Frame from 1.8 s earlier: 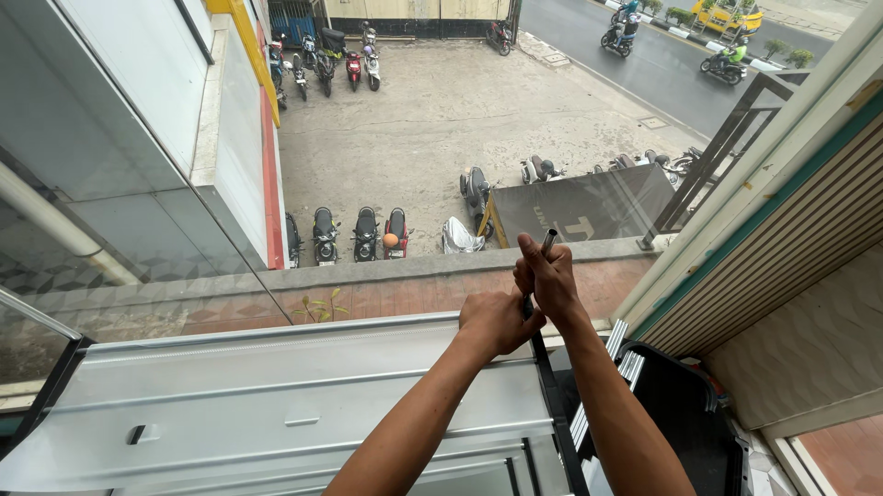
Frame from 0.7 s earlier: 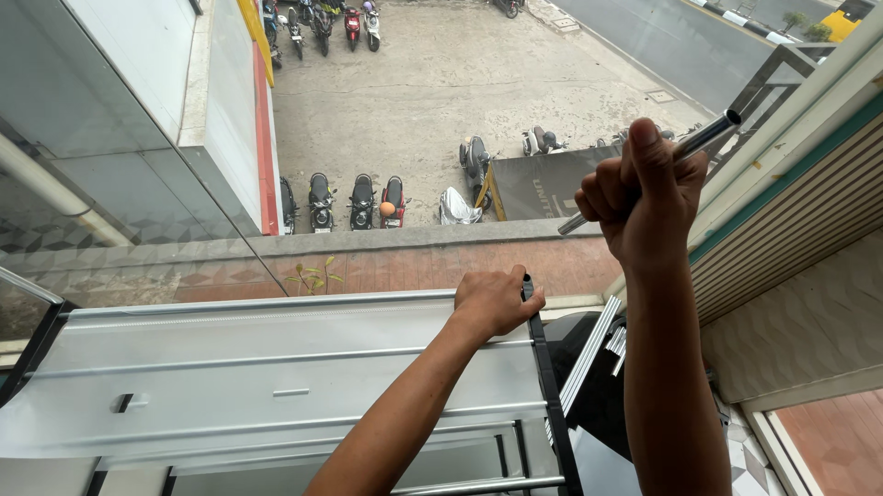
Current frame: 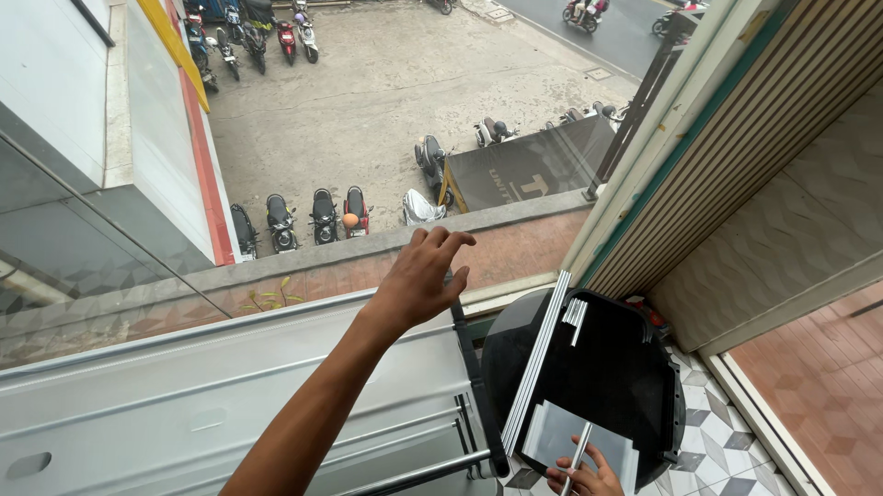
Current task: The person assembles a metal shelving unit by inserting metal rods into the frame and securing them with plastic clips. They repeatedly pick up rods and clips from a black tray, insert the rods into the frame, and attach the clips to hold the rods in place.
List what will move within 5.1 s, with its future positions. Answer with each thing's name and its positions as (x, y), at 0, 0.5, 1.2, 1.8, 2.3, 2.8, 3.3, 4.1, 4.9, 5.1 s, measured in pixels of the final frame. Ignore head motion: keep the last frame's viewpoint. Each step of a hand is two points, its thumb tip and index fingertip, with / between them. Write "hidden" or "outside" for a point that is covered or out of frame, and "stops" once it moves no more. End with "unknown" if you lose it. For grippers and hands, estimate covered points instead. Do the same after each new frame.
short silver metal rod: (575, 462) (648, 474) (681, 455) (655, 397) (614, 356) (578, 327) (573, 321) (569, 319) (585, 325) (585, 325)
left hand: (470, 275)/(471, 243) outside outside/(685, 490) (593, 423)/(597, 423) (583, 392)/(581, 386) (572, 366)/(565, 362) (570, 366)/(564, 361) (570, 364)/(564, 359) (576, 370)/(573, 363) (584, 394)/(585, 387)
right hand: (569, 465)/(575, 439) (661, 473)/(649, 452) (703, 456)/(689, 436) (659, 388)/(656, 383) (613, 347)/(614, 345) (577, 324)/(583, 320) (573, 318)/(579, 315) (576, 318)/(575, 311) (615, 377)/(611, 368) (632, 401)/(626, 391)

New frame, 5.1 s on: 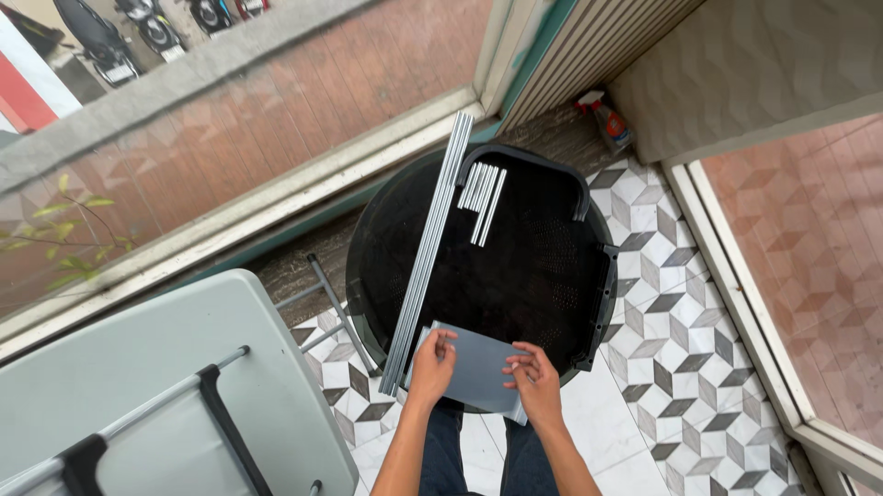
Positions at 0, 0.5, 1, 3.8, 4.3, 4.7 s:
left hand: (451, 347)/(454, 337) (439, 488)/(447, 475) outside unknown
right hand: (515, 363)/(512, 344) (512, 484)/(502, 464) outside unknown

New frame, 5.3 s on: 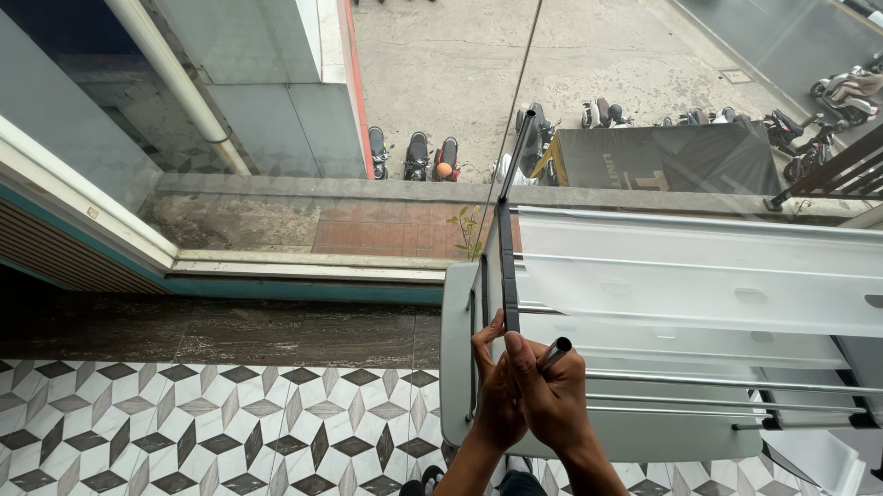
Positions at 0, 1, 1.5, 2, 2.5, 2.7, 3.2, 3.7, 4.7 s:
short silver metal rod: (541, 365) outside outside outside outside outside outside outside outside
left hand: (534, 366)/(537, 347) (588, 458)/(588, 436) outside outside outside outside outside outside (875, 373)/(846, 348)
right hand: (513, 346)/(512, 392) outside outside outside outside outside outside outside (867, 326)/(872, 325)

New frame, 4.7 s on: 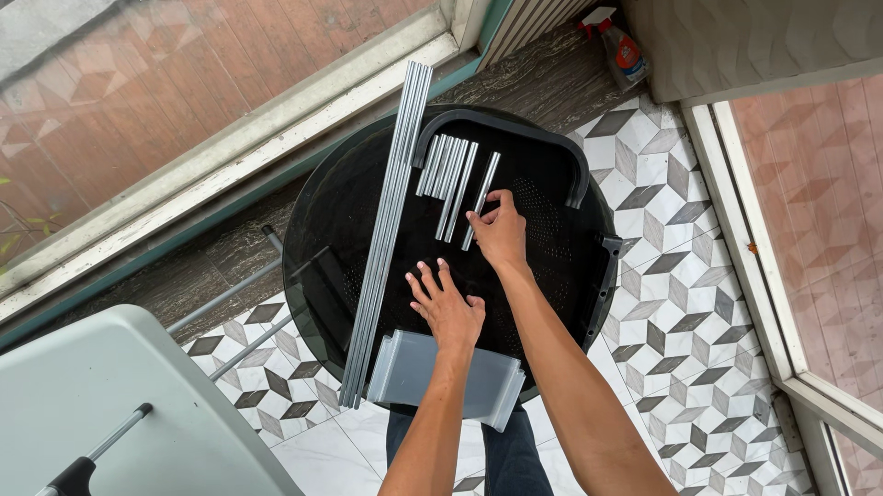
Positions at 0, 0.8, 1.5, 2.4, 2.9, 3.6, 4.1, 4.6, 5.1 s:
right hand: (469, 215)/(488, 202) (465, 206)/(480, 182) (475, 232)/(489, 208) unknown

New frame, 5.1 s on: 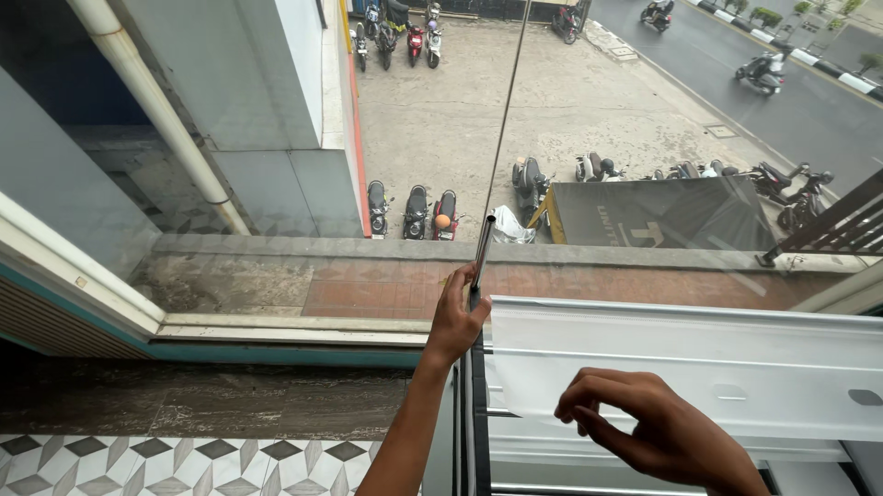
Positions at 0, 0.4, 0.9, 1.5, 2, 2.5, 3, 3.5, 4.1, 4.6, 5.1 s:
short silver metal rod: (481, 254) (481, 254) (482, 254) (480, 262) (480, 265) (597, 227) (755, 471) outside outside outside outside
left hand: (486, 296)/(480, 266) (486, 301)/(491, 302) (490, 301)/(495, 299) (483, 305)/(493, 285) (486, 310)/(494, 292) (487, 314)/(488, 313) (472, 315)/(478, 303) outside outside outside outside
right hand: (579, 417)/(568, 409) (493, 281)/(490, 248) (476, 237)/(493, 272) (463, 248)/(482, 284) (470, 245)/(483, 286) (614, 214)/(623, 263) (796, 477)/(781, 482) outside outside outside outside

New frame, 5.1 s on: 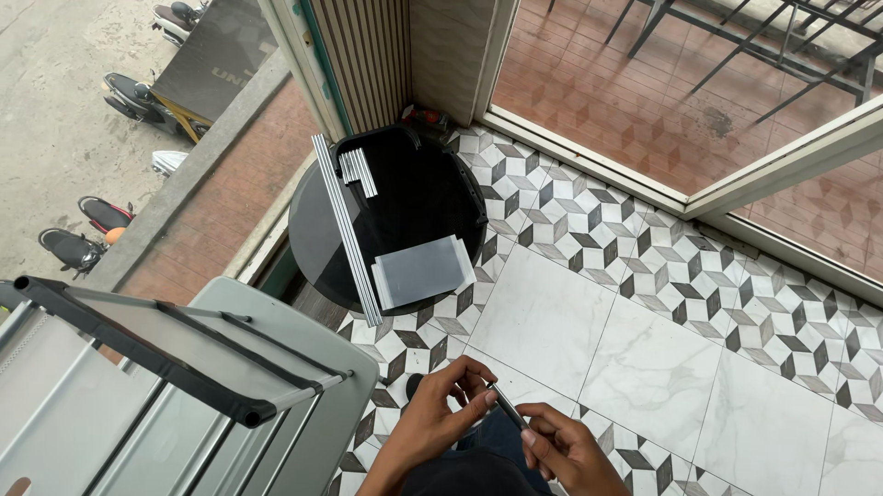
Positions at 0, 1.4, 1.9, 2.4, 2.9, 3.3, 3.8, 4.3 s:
short silver metal rod: (513, 416) (430, 165) (377, 157) (361, 152) stops
left hand: (494, 391)/(489, 380) (399, 200)/(403, 197) (387, 187)/(378, 187) (385, 187)/(374, 185) (383, 186)/(373, 184) (384, 186)/(374, 184) (387, 185)/(377, 183) (415, 223)/(417, 219)
right hand: (526, 429)/(515, 415) (421, 150)/(421, 149) (369, 148)/(372, 141) (354, 146)/(357, 135) (353, 145)/(352, 136) (356, 147)/(354, 136) (398, 167)/(394, 159) (431, 200)/(421, 194)

